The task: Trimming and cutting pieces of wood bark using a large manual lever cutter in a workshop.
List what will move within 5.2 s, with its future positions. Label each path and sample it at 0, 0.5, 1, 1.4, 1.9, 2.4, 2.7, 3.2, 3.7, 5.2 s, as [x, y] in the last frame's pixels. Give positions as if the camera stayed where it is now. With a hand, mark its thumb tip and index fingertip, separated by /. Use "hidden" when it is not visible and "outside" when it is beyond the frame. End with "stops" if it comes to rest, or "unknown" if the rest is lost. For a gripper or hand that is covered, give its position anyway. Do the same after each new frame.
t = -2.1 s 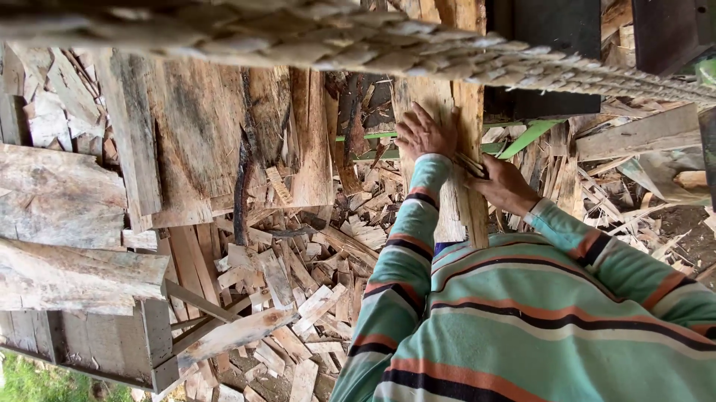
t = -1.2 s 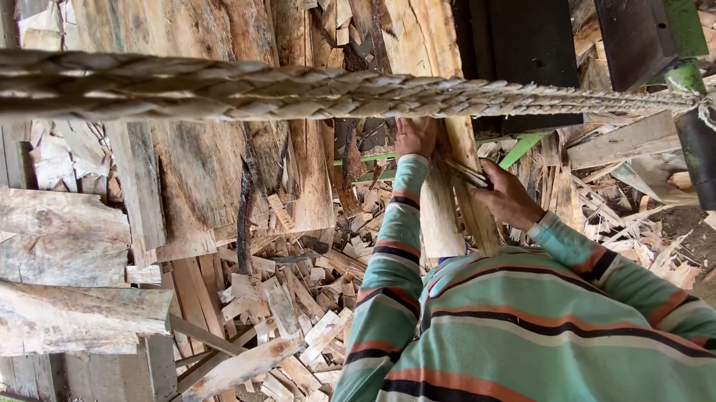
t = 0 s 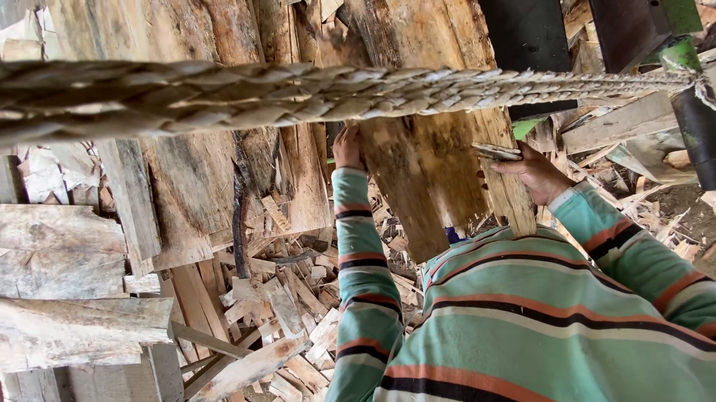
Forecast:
long wood veneer sheet: [447, 50] [434, 106] [432, 38] [415, 35] [420, 43] [420, 43] [416, 44] [441, 22] [485, 33] [474, 12]
narrow dark-stained veneer strip: [392, 151] [363, 139] [357, 152] [284, 169] [346, 163] [283, 190] [298, 163] stops
green cutter lever with blade and black handle: [643, 28] [643, 28] [643, 28] [643, 28] [643, 28] [643, 28] [643, 28] [643, 28] [643, 28] outside
small slim knife: [496, 152] [471, 163] [482, 158] [475, 162] [459, 166] [479, 172] [490, 176] [529, 152] [557, 157] [549, 81]
left hand: [361, 126]/[365, 122] [364, 144]/[365, 146] [341, 149]/[343, 145] [284, 178]/[276, 170] [340, 173]/[338, 170] [316, 189]/[317, 190] [428, 189]/[431, 186] [460, 159]/[457, 149] [482, 181]/[488, 174] [482, 114]/[458, 101]
right hand: [494, 165]/[493, 142] [475, 176]/[483, 164] [480, 182]/[469, 168] [477, 182]/[467, 169] [418, 192]/[406, 188] [443, 185]/[442, 160] [495, 184]/[498, 178] [509, 168]/[512, 147] [554, 168]/[551, 157] [653, 152]/[668, 137]

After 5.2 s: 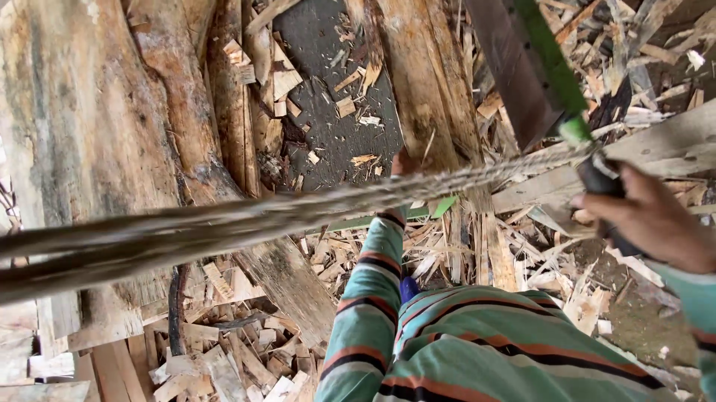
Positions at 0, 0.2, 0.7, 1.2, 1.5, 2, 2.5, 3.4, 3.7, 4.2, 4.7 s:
long wood veneer sheet: [425, 73] [437, 78] [427, 72] [429, 103] [432, 112] [430, 99] [418, 85] [420, 91] [416, 84] [417, 82] [419, 90]
green cutter lever with blade and black handle: [526, 67] [515, 91] [538, 86] [567, 86] stops
small slim knife: [456, 145] [456, 145] [456, 145] [456, 145] [478, 189] [507, 248] hidden hidden hidden hidden hidden
left hand: [434, 162]/[414, 148] [434, 159]/[414, 144] [426, 170]/[411, 156] [417, 204]/[414, 192] [402, 204]/[404, 203] [409, 209]/[403, 212] [401, 214]/[395, 218] [400, 236]/[400, 229] [390, 249]/[394, 242] [396, 241]/[381, 223] [407, 233]/[397, 208]
right hand: [571, 208]/[582, 195] [543, 232]/[555, 223] [547, 229]/[567, 228] [487, 208]/[497, 190] [465, 196]/[474, 180] [507, 248]/[513, 247] [434, 253]/[421, 216] [398, 220]/[382, 208] [390, 221]/[391, 215] [465, 195]/[488, 170] [454, 191]/[468, 162]

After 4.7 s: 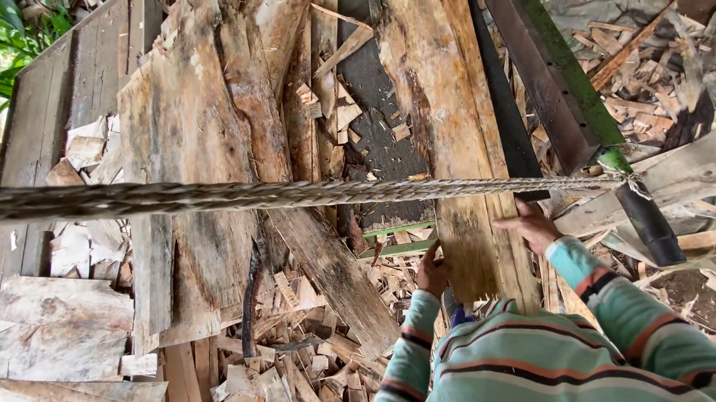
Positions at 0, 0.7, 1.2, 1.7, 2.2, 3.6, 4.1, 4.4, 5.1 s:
long wood veneer sheet: [456, 128] [472, 126] [454, 114] [454, 129] [458, 140] [474, 139] [470, 139] [474, 144] [471, 131]
green cutter lever with blade and black handle: [557, 89] [557, 89] [557, 89] [557, 89] [569, 90] [544, 116] [536, 129] [551, 125] [564, 108]
left hand: [451, 263]/[440, 239] [489, 227]/[479, 196] [443, 220]/[467, 214] [456, 232]/[465, 233] [468, 264]/[462, 252] [474, 228]/[478, 231] [474, 220]/[465, 217] [463, 220]/[471, 212] [452, 206]/[457, 203]
right hand: [496, 221]/[510, 193] [486, 186]/[494, 147] [449, 231]/[461, 205] [612, 231]/[587, 222] [635, 227]/[637, 222] [594, 250]/[612, 230] [570, 256]/[584, 241] [589, 250]/[604, 247] [612, 239]/[615, 238]

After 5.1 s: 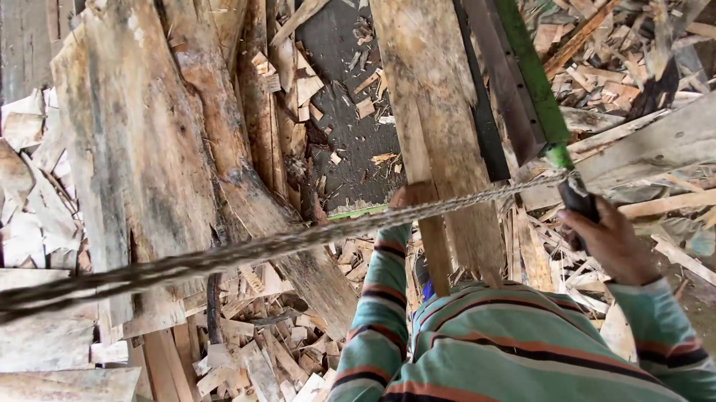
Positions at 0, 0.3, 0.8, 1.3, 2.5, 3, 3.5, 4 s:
long wood veneer sheet: [434, 106] [429, 97] [397, 97] [335, 156] [313, 166] [311, 158] [320, 156] [324, 86]
green cutter lever with blade and black handle: [520, 80] [527, 78] [535, 89] [538, 98] [536, 108] [505, 107] [520, 80] [519, 62]
left hand: [417, 184]/[423, 180] [417, 152]/[413, 150] [404, 145]/[396, 143] [416, 168]/[417, 172] [307, 184]/[313, 177] [317, 182]/[324, 180] [308, 169]/[310, 164] [318, 123]/[320, 119]
right hand: [563, 213]/[566, 211] [576, 207]/[578, 198] [572, 207]/[576, 193] [572, 204]/[577, 191] [577, 218]/[595, 188] [530, 229]/[546, 224] [572, 222]/[565, 214] [561, 208]/[578, 207]

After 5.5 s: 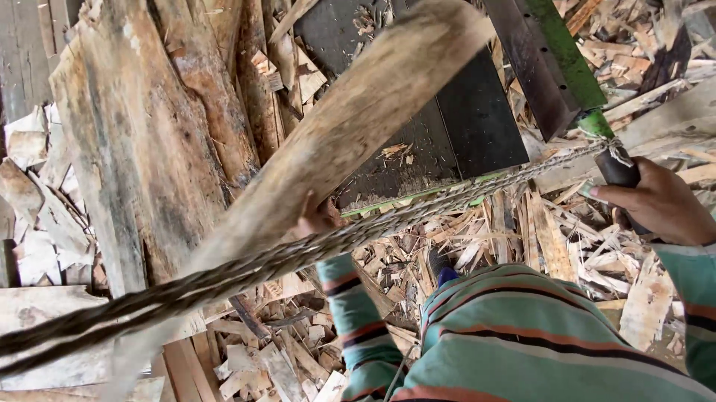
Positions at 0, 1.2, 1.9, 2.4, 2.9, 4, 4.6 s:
long wood veneer sheet: [313, 156] [334, 156] [325, 146] [328, 153] [391, 141] [426, 126] [428, 96]
green cutter lever with blade and black handle: [548, 61] [545, 91] [524, 80] [544, 67] [541, 54] stops
left hand: [310, 172]/[323, 167] [325, 182]/[319, 185] [329, 177]/[335, 172] [324, 171]/[327, 166] [319, 146]/[313, 134] [459, 166]/[447, 154] [450, 196]/[446, 194]
right hand: [593, 194]/[616, 194] [585, 206]/[608, 193] [560, 207]/[576, 201] [610, 174]/[620, 185] [592, 192]/[573, 185] [485, 248]/[483, 215] [498, 229]/[487, 228]

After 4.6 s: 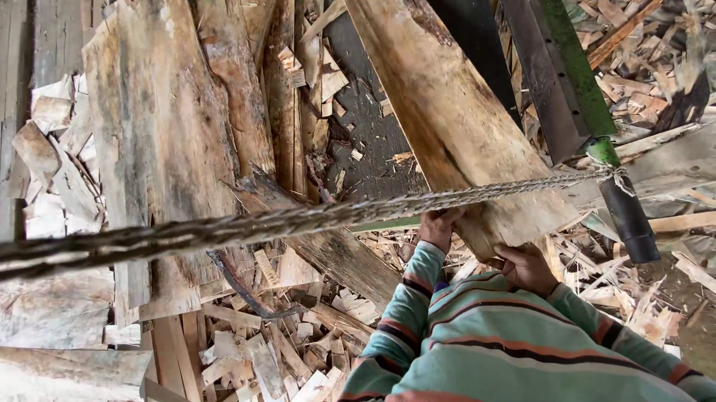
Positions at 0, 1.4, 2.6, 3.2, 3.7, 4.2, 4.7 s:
long wood veneer sheet: [447, 112] [481, 109] [471, 97] [450, 95] [429, 113] [340, 156] [237, 214]
green cutter lever with blade and black handle: [559, 78] [565, 81] [525, 106] [544, 84] [547, 93] [547, 93] hidden
left hand: [457, 210]/[453, 208] [465, 226]/[465, 217] [465, 166]/[451, 155] [438, 190]/[444, 189] [410, 200]/[420, 196] [369, 231]/[362, 221] [301, 262]/[289, 253]
right hand: [501, 247]/[490, 245] [633, 192]/[598, 191] [550, 241]/[567, 220] [574, 212]/[591, 212] [522, 252]/[527, 239] [493, 256]/[492, 251] [478, 256]/[477, 247]

